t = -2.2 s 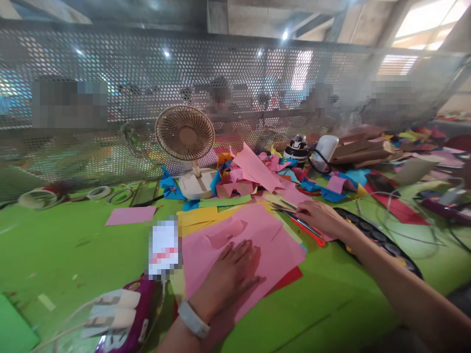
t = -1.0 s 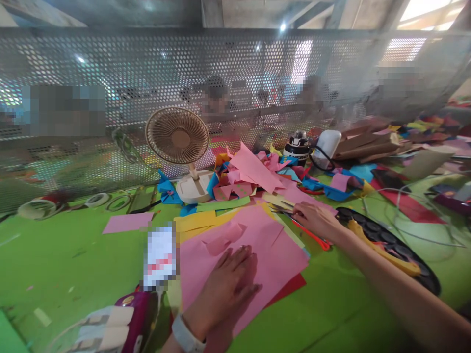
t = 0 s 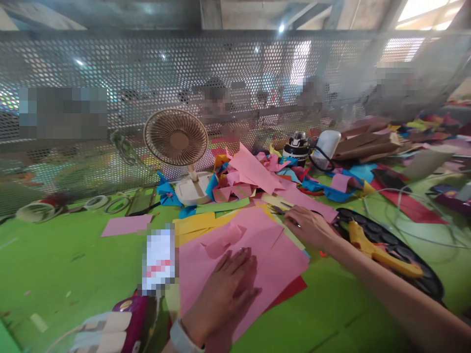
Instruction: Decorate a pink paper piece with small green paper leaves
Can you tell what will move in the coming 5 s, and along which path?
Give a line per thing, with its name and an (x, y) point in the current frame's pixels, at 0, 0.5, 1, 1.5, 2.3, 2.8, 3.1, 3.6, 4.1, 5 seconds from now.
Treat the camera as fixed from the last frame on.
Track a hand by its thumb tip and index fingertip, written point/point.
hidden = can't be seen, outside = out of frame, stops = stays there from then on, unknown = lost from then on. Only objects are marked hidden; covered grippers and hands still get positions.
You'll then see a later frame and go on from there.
left hand: (258, 293)/(259, 257) (257, 293)/(259, 258) (256, 288)/(257, 258) (252, 283)/(257, 258) (202, 251)/(203, 237) (205, 253)/(207, 244) (207, 251)/(209, 245) (208, 251)/(214, 240) (209, 253)/(215, 238) (216, 252)/(218, 239)
right hand: (287, 221)/(286, 221) (281, 228)/(282, 231) (281, 227)/(280, 229) (281, 226)/(280, 230) (305, 217)/(300, 216) (306, 217)/(301, 217) (301, 216)/(300, 217) (299, 215)/(298, 215) (299, 217)/(295, 216) (298, 218)/(293, 216)

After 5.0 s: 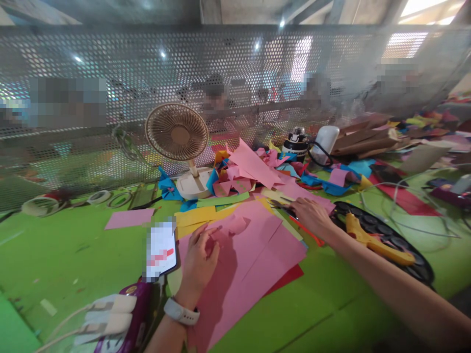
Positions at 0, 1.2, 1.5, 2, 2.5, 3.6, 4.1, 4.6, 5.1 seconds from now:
left hand: (216, 242)/(218, 230) (216, 242)/(217, 229) (216, 242)/(217, 229) (215, 243)/(218, 230) (216, 243)/(218, 231) (224, 247)/(226, 233) (235, 253)/(236, 256) (237, 255)/(236, 265) (222, 244)/(223, 243)
right hand: (296, 210)/(291, 209) (265, 197)/(262, 198) (257, 197)/(256, 192) (255, 198)/(253, 193) (254, 200)/(252, 195) (247, 244)/(248, 242) (244, 257)/(244, 252) (243, 259)/(243, 255) (254, 259)/(254, 260)

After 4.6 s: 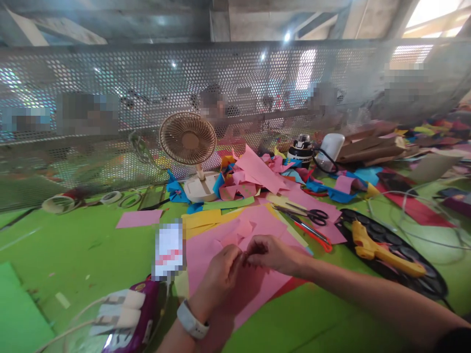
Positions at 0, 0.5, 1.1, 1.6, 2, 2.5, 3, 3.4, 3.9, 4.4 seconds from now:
green paper strip: (229, 204) (229, 204) (229, 204) (229, 204) (229, 204) (229, 204) (216, 222) (239, 244) (235, 228) (236, 264)
left hand: (243, 257)/(242, 267) (228, 245)/(229, 244) (230, 252)/(228, 236) (228, 251)/(229, 236) (222, 251)/(227, 237) (216, 248)/(218, 227) (238, 252)/(243, 244) (242, 254)/(244, 257) (239, 252)/(230, 228) (236, 250)/(236, 242)
right hand: (248, 261)/(248, 258) (259, 262)/(259, 263) (311, 248)/(311, 251) (369, 243)/(366, 232) (304, 229)/(299, 227) (252, 204)/(246, 203) (257, 248)/(249, 246) (278, 254)/(276, 247) (320, 219)/(319, 218) (325, 218)/(330, 221)

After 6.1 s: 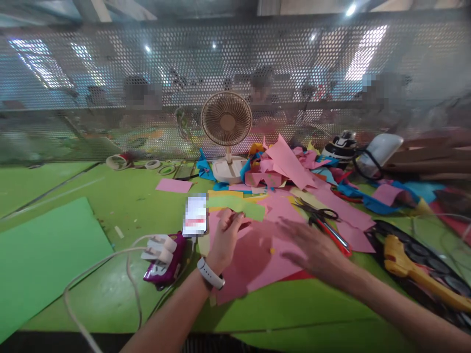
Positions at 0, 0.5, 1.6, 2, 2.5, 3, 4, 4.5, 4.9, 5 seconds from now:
green paper strip: (237, 206) (239, 204) (252, 219) (258, 219) (264, 233) (268, 233) (271, 241) stops
large pink paper sheet: (261, 246) (261, 246) (260, 238) (261, 234) stops
left hand: (246, 217)/(239, 226) (249, 217)/(243, 224) (264, 232)/(257, 239) (274, 233)/(272, 236) (309, 269)/(307, 261) (340, 251)/(331, 246) (271, 263)/(264, 253) (265, 248)/(262, 250) (262, 243)/(261, 245) (264, 244)/(262, 245)
right hand: (297, 241)/(290, 220) (315, 285)/(305, 245) (309, 267)/(304, 237) (283, 246)/(271, 232) (298, 250)/(292, 253) (310, 240)/(304, 246) (302, 241)/(292, 241) (291, 247)/(284, 249) (290, 244)/(290, 249) (290, 243)/(291, 249)

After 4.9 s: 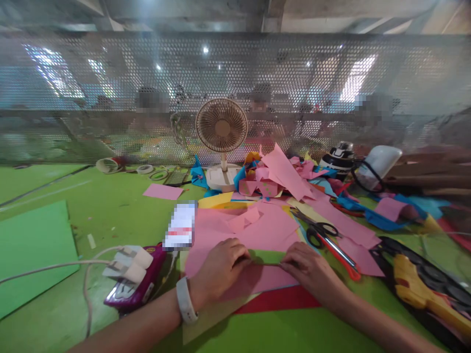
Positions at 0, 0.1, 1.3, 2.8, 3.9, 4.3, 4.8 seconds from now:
left hand: (252, 260)/(251, 263) (253, 261)/(251, 263) (252, 257)/(248, 263) (280, 321)/(273, 261) (281, 331)/(263, 266) (280, 333)/(265, 264) (279, 330)/(267, 263)

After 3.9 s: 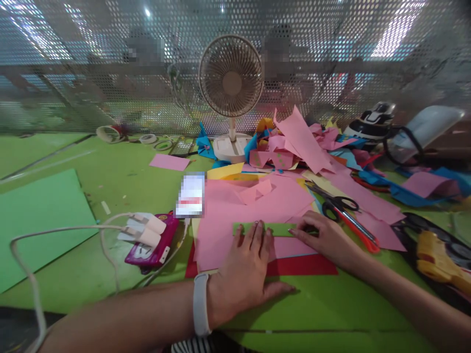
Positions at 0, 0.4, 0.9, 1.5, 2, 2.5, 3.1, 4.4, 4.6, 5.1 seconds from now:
green paper strip: (268, 229) (269, 229) (271, 227) (276, 225) (275, 225) (276, 224) (276, 225) stops
left hand: (293, 293)/(274, 235) (293, 295)/(276, 234) (290, 291)/(279, 233) (287, 286)/(280, 232) (285, 282)/(277, 233) (284, 280)/(278, 233) (286, 281)/(277, 234) (286, 285)/(278, 234) (280, 289)/(268, 234) (271, 272)/(244, 232)
right hand: (295, 230)/(300, 236) (296, 230)/(300, 235) (295, 229)/(303, 234) (309, 227)/(320, 232) (295, 254)/(290, 219) unknown

